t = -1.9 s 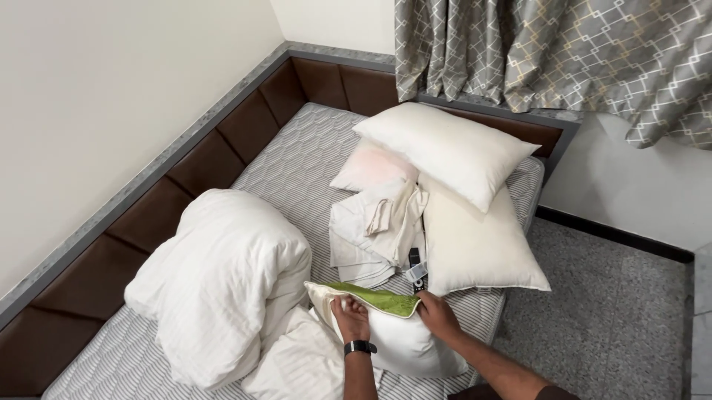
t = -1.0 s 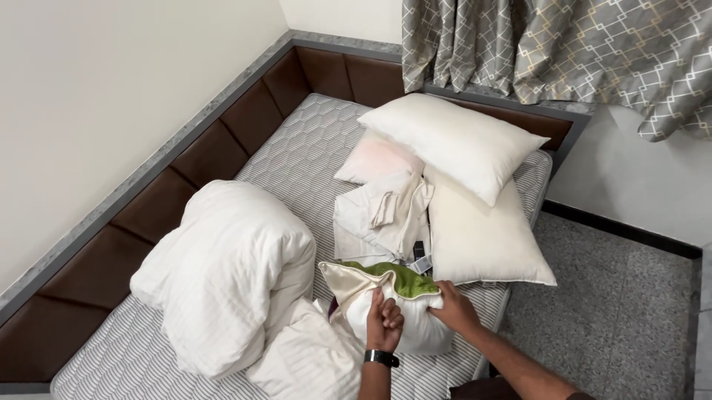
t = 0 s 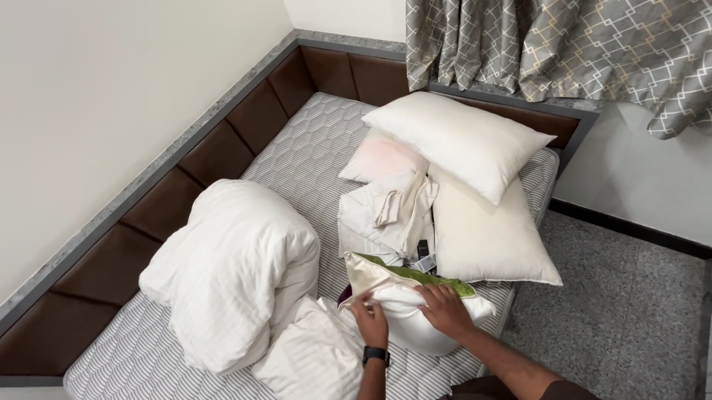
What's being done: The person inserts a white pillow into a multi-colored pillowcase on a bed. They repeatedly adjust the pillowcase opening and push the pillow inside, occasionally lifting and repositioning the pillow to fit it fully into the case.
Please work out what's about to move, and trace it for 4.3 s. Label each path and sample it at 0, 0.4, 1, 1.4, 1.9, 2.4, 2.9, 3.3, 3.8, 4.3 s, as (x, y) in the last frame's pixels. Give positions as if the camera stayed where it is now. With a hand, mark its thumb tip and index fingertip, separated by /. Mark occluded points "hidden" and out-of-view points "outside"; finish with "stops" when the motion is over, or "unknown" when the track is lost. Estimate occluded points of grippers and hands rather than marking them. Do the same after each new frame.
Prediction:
small white square pillow: (414, 322) (418, 325) (429, 326) (445, 322) (440, 320) (382, 316) (398, 318) (401, 325) (394, 326) (391, 311)
green, purple and cream pillowcase: (398, 279) (402, 277) (401, 275) (399, 277) (401, 279) (373, 270) (392, 274) (393, 280) (388, 281) (379, 276)
left hand: (377, 300)/(372, 291) (379, 294)/(370, 287) (396, 299)/(390, 297) (431, 315)/(422, 292) (396, 319)/(391, 316) (328, 316)/(330, 317) (363, 288)/(373, 291) (328, 295)/(338, 304) (329, 301)/(336, 301) (337, 311)/(344, 312)
right hand: (420, 309)/(417, 286) (426, 312)/(426, 291) (425, 309)/(418, 275) (437, 291)/(417, 275) (438, 280)/(437, 273) (424, 283)/(429, 274) (442, 307)/(443, 292) (444, 304)/(445, 288) (436, 302)/(442, 286) (419, 279)/(425, 268)

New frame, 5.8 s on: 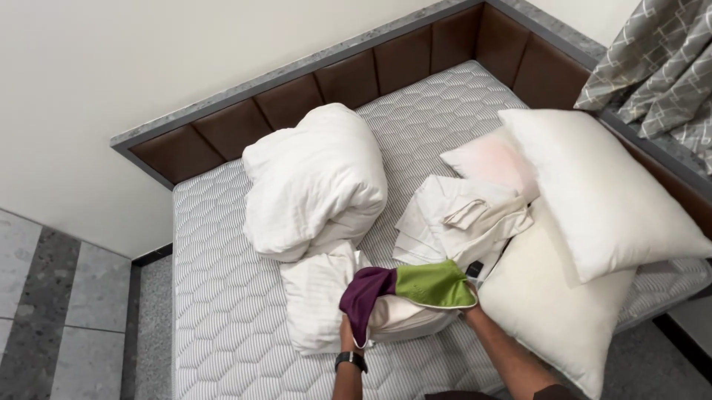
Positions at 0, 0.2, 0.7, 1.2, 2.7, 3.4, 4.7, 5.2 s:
small white square pillow: (409, 320) (406, 327) (387, 330) (385, 331) (389, 322) (340, 279) (364, 282) (365, 288)
green, purple and cream pillowcase: (403, 291) (406, 297) (400, 298) (390, 295) (392, 293) (393, 280) (415, 296) (420, 308)
left hand: (344, 307)/(355, 303) (346, 307)/(354, 308) (340, 305)/(341, 290) (317, 302)/(325, 304) (352, 308)/(350, 308) (353, 286)/(363, 281) (398, 309)/(402, 304) (387, 294)/(382, 273)
right hand: (461, 276)/(451, 275) (455, 278)/(448, 274) (455, 301)/(463, 295) (456, 301)/(450, 298) (425, 300)/(434, 289) (414, 309)/(412, 318) (408, 296)/(420, 285) (416, 294)/(420, 291)

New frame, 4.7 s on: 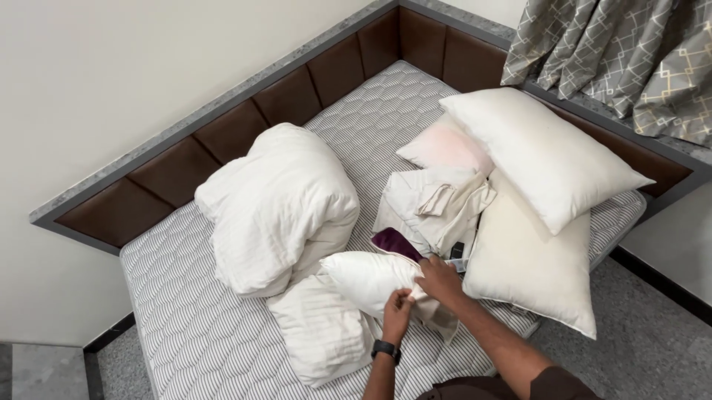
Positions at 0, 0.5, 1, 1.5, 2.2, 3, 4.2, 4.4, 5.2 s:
small white square pillow: (369, 280) (373, 285) (376, 290) (391, 288) (391, 290) (379, 299) (371, 295) (373, 295) (360, 276)
green, purple and cream pillowcase: (421, 278) (429, 288) (429, 288) (445, 291) (443, 283) (434, 290) (423, 276) (423, 276) (422, 292)
left hand: (409, 295)/(410, 290) (398, 283)/(386, 264) (412, 298)/(402, 279) (431, 306)/(422, 285) (431, 301)/(421, 279) (426, 290)/(422, 279) (422, 298)/(413, 290) (424, 299)/(416, 292) (409, 279)/(397, 276)
right hand: (415, 280)/(423, 265) (422, 275)/(424, 271) (417, 273)/(418, 269) (424, 264)/(432, 264) (452, 278)/(453, 274) (426, 287)/(424, 282) (421, 281)/(430, 282) (421, 281)/(430, 283) (413, 274)/(416, 272)

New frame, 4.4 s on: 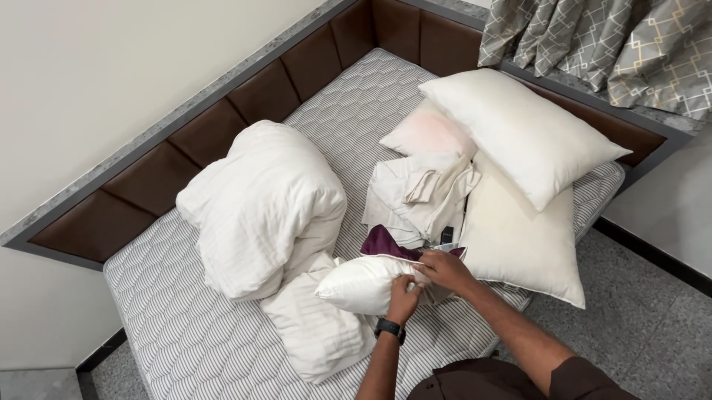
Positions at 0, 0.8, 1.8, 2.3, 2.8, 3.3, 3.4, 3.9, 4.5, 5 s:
small white square pillow: (369, 284) (354, 266) (391, 295) (383, 303) (387, 301) (392, 311) (390, 313) (408, 234) (385, 261) (383, 261)
green, purple and cream pillowcase: (417, 261) (417, 278) (382, 258) (371, 268) (382, 266) (383, 284) (382, 283) (370, 259) (379, 318) (385, 321)
left hand: (420, 284)/(411, 277) (404, 266)/(392, 263) (331, 287)/(340, 278) (324, 299)/(333, 292) (337, 306)/(341, 302) (354, 332)/(361, 320) (345, 327)/(356, 320) (325, 321)/(323, 317) (371, 296)/(368, 288) (368, 299)/(362, 294)
right hand: (415, 267)/(424, 268) (407, 260)/(410, 258) (443, 259)/(457, 226) (428, 238)/(431, 239) (424, 259)/(419, 265) (414, 252)/(409, 258) (408, 249)/(405, 252) (382, 267)/(379, 245) (380, 299)/(377, 293) (391, 301)/(381, 275)

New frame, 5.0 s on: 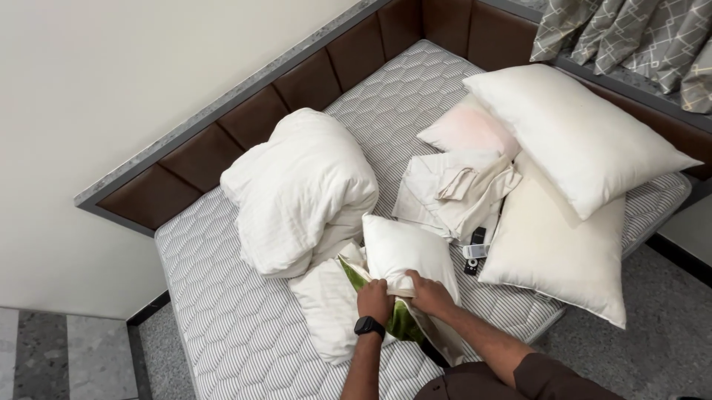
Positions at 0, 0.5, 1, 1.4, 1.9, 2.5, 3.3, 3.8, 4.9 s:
small white square pillow: (409, 258) (407, 263) (402, 262) (406, 267) (401, 270) (393, 270) (397, 270) (384, 247) (394, 269)
green, purple and cream pillowcase: (407, 318) (415, 315) (416, 307) (427, 313) (421, 319) (410, 314) (418, 307) (394, 289) (399, 302)
left hand: (391, 295)/(386, 289) (394, 296)/(385, 281) (384, 289)/(382, 284) (379, 298)/(381, 290) (372, 295)/(374, 289) (372, 286)/(374, 279) (373, 301)/(356, 291) (347, 286)/(353, 284) (337, 282)/(343, 278)
right hand: (414, 299)/(406, 272) (422, 282)/(420, 276) (434, 282)/(436, 275) (465, 274)/(467, 271) (441, 310)/(440, 299) (433, 305)/(429, 286) (450, 279)/(459, 282) (441, 250)/(435, 246) (441, 271)/(439, 276)

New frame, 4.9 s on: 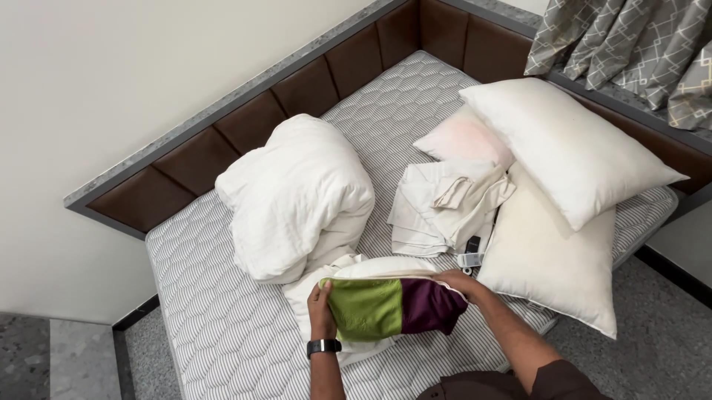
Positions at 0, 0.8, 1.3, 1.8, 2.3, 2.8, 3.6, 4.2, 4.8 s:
small white square pillow: (387, 270) (390, 232) (397, 260) (402, 263) (409, 262) (404, 274) (369, 275) (369, 273) (365, 284)
green, purple and cream pillowcase: (392, 303) (379, 291) (399, 324) (404, 328) (412, 323) (414, 328) (315, 295) (308, 285) (298, 277)
left hand: (330, 281)/(336, 278) (326, 293)/(327, 294) (383, 308)/(382, 320) (390, 308)/(388, 321) (389, 306)/(390, 308) (370, 305)/(371, 297) (341, 326)/(344, 336) (341, 312)/(334, 318) (311, 282)/(305, 285)
right hand: (434, 273)/(432, 278) (408, 252)/(415, 253) (405, 316)/(405, 309) (406, 320)/(409, 310) (444, 244)/(461, 226) (418, 236)/(429, 224) (411, 269)/(430, 257) (402, 254)/(414, 258) (374, 250)/(387, 247)

